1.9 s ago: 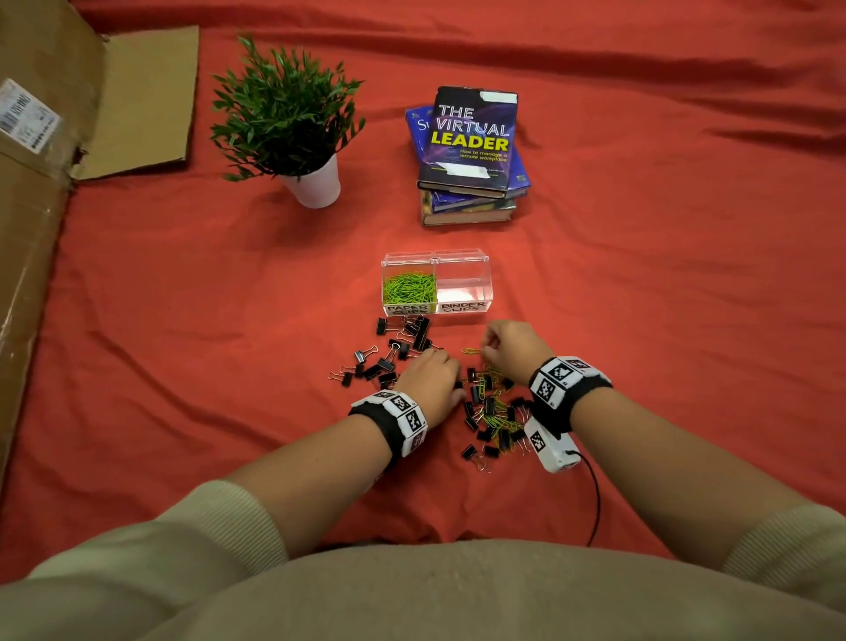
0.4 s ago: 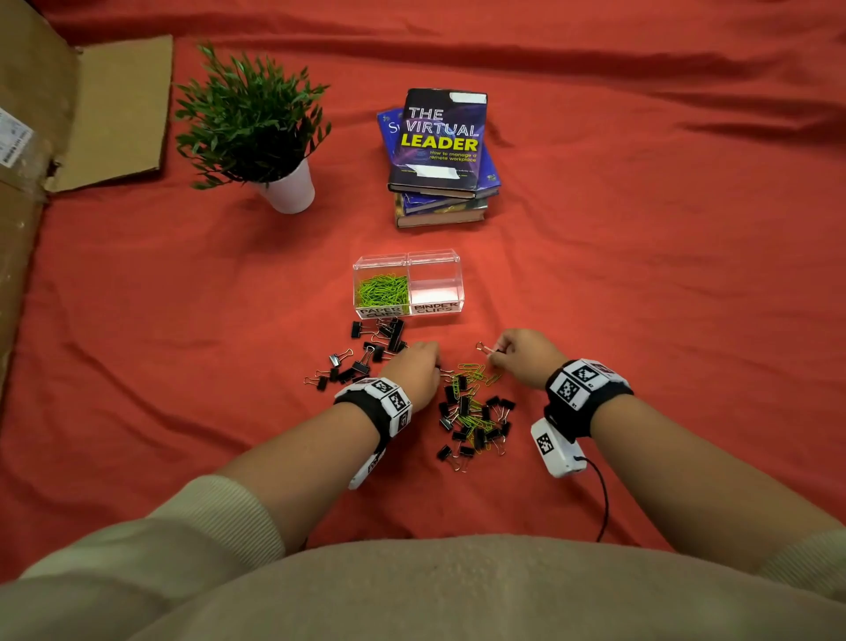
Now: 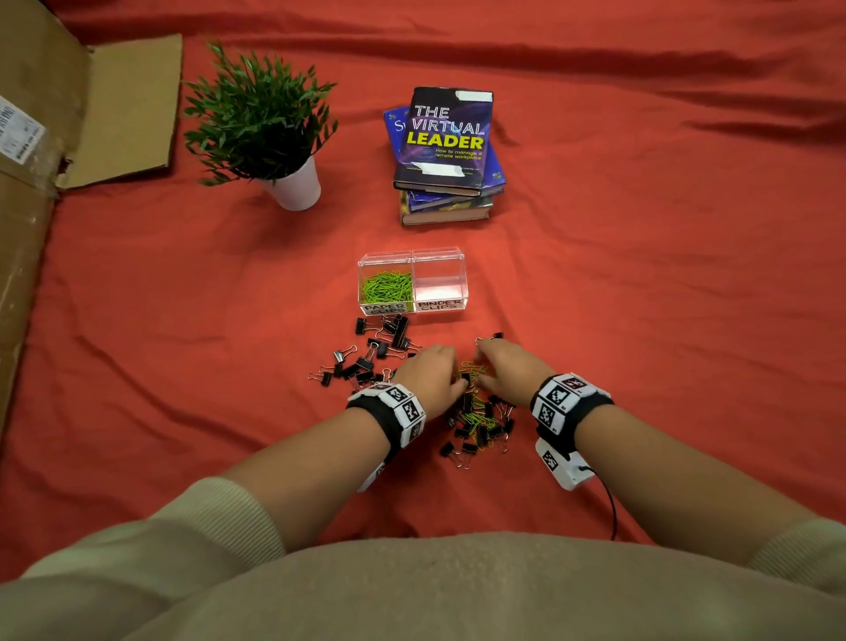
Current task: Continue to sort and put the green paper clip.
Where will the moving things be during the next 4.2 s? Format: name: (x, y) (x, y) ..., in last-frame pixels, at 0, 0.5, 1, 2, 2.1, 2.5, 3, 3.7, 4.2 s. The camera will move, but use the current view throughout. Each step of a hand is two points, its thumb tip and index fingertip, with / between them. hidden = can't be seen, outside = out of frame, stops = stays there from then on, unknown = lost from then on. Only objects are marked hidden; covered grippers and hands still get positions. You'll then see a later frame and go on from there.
black binder clip: hidden hidden hidden hidden hidden hidden (490, 397) (486, 363) (486, 363)
bunch of green paper clips: hidden hidden (493, 351) (470, 363) (468, 364) (459, 369) hidden hidden hidden
left hand: (464, 379)/(451, 367) (428, 365)/(428, 368) (447, 351)/(452, 357) (441, 373)/(436, 368) (434, 363)/(428, 362) (412, 347)/(429, 359) (464, 400)/(454, 386) (459, 418)/(458, 406) (435, 391)/(432, 392)
right hand: (478, 379)/(479, 362) (472, 375)/(475, 378) (498, 362)/(488, 352) (458, 384)/(471, 373) (459, 384)/(466, 375) (465, 367)/(456, 371) (492, 405)/(503, 402) (479, 408)/(477, 390) (470, 400)/(475, 403)

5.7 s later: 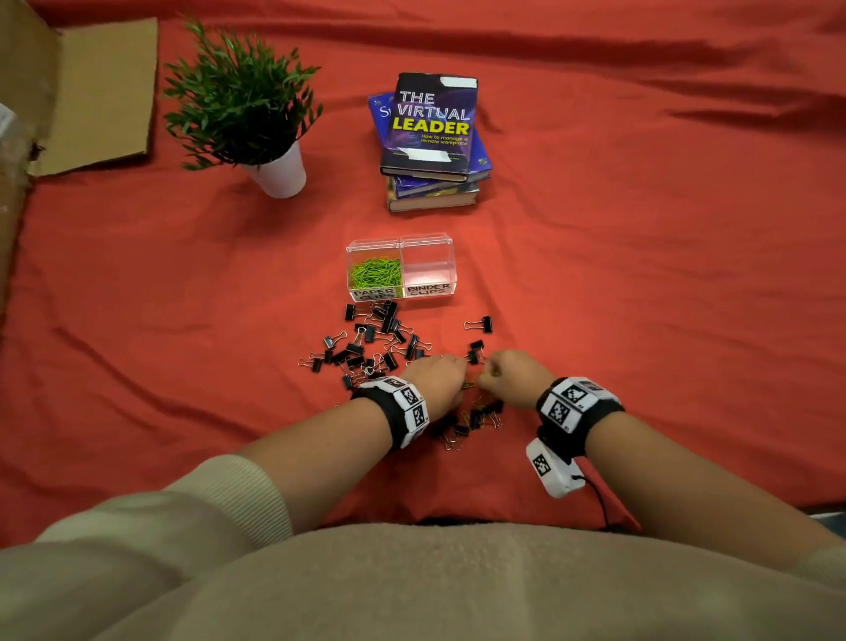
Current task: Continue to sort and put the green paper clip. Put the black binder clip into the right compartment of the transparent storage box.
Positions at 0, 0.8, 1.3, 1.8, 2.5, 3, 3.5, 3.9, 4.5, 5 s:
few green paper clips: hidden hidden hidden hidden (483, 400) (483, 400) (488, 388) (492, 379) (436, 314) (388, 259)
left hand: (460, 387)/(457, 369) (363, 321)/(356, 322) (375, 261)/(379, 258) (433, 390)/(434, 380) (479, 419)/(464, 391) (446, 389)/(437, 372) (474, 420)/(475, 407) (462, 422)/(467, 407) (395, 301)/(400, 307) (364, 275)/(374, 272)
right hand: (484, 379)/(491, 388) (375, 267)/(370, 265) (448, 380)/(441, 381) (459, 383)/(458, 383) (493, 404)/(493, 393) (493, 373)/(490, 361) (487, 384)/(486, 390) (507, 379)/(497, 389) (463, 378)/(468, 385) (399, 264)/(388, 264)

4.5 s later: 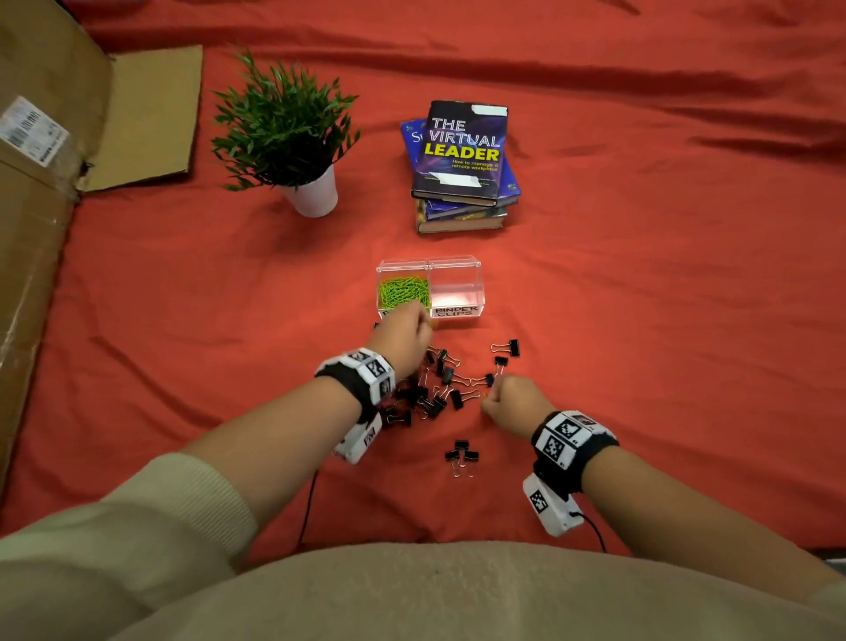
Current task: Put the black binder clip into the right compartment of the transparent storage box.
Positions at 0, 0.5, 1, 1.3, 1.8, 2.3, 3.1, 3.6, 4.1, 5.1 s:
few green paper clips: (464, 336) (419, 281) hidden hidden hidden hidden hidden hidden hidden hidden
left hand: (424, 322)/(429, 328) (395, 295)/(404, 293) (377, 380)/(384, 359) (381, 379)/(384, 366) (391, 386)/(400, 361) (392, 380)/(399, 368) (452, 277)/(459, 271) (446, 383)/(447, 373) (423, 393)/(430, 380) (413, 401)/(417, 386)
right hand: (489, 401)/(494, 408) (429, 285)/(418, 285) (406, 384)/(408, 368) (425, 368)/(419, 362) (433, 380)/(442, 356) (442, 354)/(444, 353) (500, 336)/(497, 322) (490, 387)/(484, 368) (490, 393)/(484, 387) (468, 343)/(461, 343)

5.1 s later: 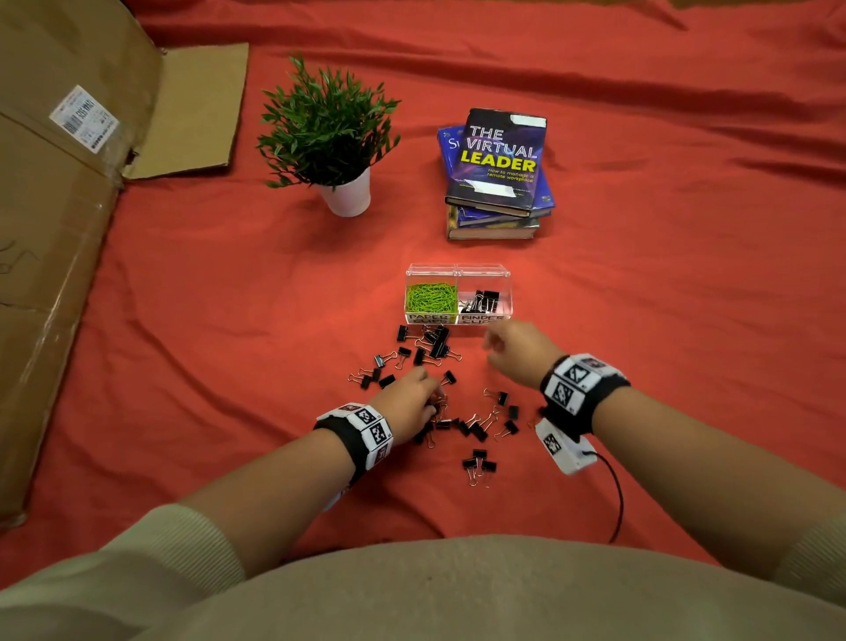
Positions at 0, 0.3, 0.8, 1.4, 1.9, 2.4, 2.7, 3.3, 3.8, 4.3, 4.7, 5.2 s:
left hand: (434, 407)/(439, 392) (432, 409)/(433, 394) (471, 363)/(472, 352) (478, 328)/(484, 320) (445, 381)/(445, 371) (420, 364)/(426, 350) (419, 366)/(426, 347) (458, 333)/(455, 324) (486, 317)/(488, 301) (449, 379)/(459, 372) (446, 414)/(453, 401) (444, 426)/(439, 414)
right hand: (494, 353)/(486, 352) (504, 398)/(500, 390) (517, 421)/(504, 402) (510, 386)/(510, 383) (490, 319)/(490, 304) (491, 401)/(487, 396) (491, 387)/(488, 387) (496, 298)/(484, 293) (543, 432)/(530, 421) (537, 436)/(531, 428) (486, 425)/(484, 415) (478, 433)/(472, 429)

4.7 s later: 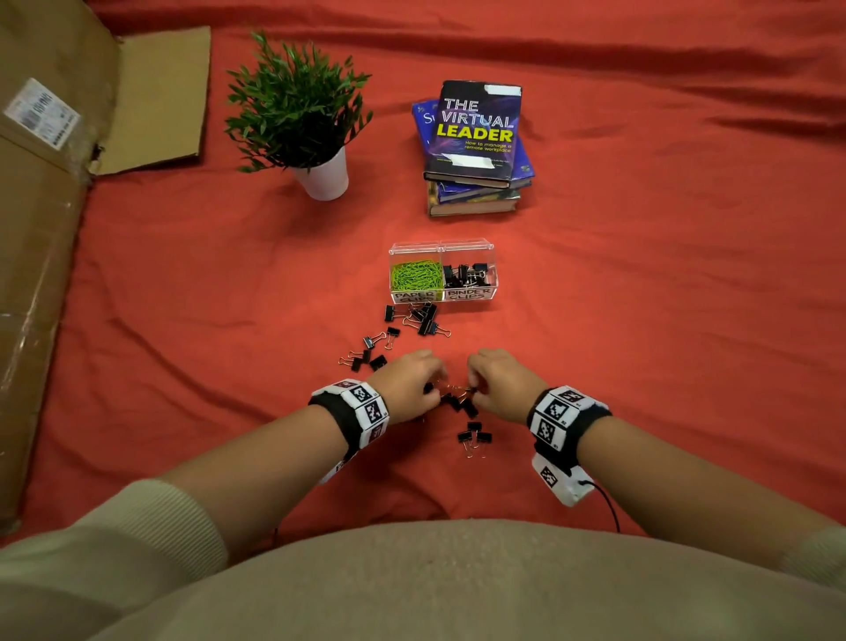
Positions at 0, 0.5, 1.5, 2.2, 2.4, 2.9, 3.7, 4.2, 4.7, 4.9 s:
black binder clip: hidden hidden (507, 414) (507, 414) (507, 414) (507, 414) (507, 414) (507, 414) (464, 402) (448, 397)
small cluster of black binder clips: (475, 434) (475, 434) (475, 434) (475, 434) (477, 437) (454, 425) hidden hidden hidden hidden
left hand: (437, 389)/(444, 376) (436, 402)/(431, 390) (462, 268)/(463, 262) (468, 414)/(474, 402) (466, 440)/(487, 420) (448, 414)/(451, 409) (399, 402)/(399, 384) (403, 388)/(406, 376) (400, 365)/(401, 360) (391, 365)/(392, 357)
right hand: (478, 397)/(475, 387) (471, 405)/(464, 403) (501, 319)/(492, 318) (511, 399)/(501, 393) (504, 405)/(496, 412) (483, 431)/(482, 420) (472, 413)/(463, 417) (474, 277)/(466, 270) (500, 432)/(490, 425) (455, 404)/(444, 395)

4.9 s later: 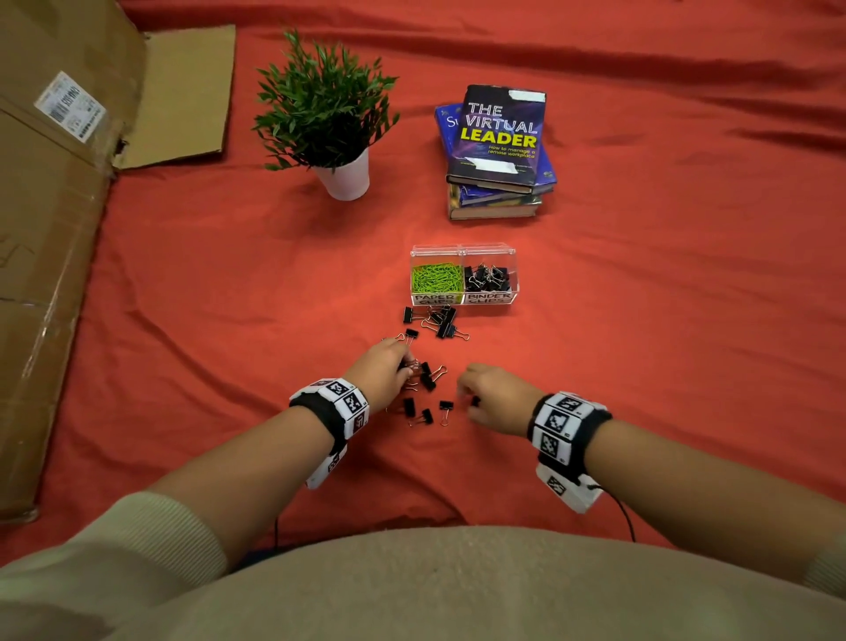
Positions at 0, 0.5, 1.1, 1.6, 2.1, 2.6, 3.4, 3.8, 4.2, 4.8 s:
left hand: (409, 366)/(411, 359) (402, 375)/(403, 351) (399, 365)/(399, 353) (402, 366)/(400, 353) (425, 355)/(428, 345) (497, 267)/(492, 256) (471, 368)/(459, 348) (440, 361)/(440, 344) (414, 347)/(416, 328) (427, 348)/(428, 338)
right hand: (474, 408)/(462, 399) (457, 409)/(450, 402) (487, 273)/(487, 263) (449, 345)/(444, 322) (477, 358)/(471, 350) (513, 284)/(514, 274) (485, 374)/(477, 345) (494, 369)/(489, 364) (477, 369)/(467, 360) (477, 332)/(473, 326)

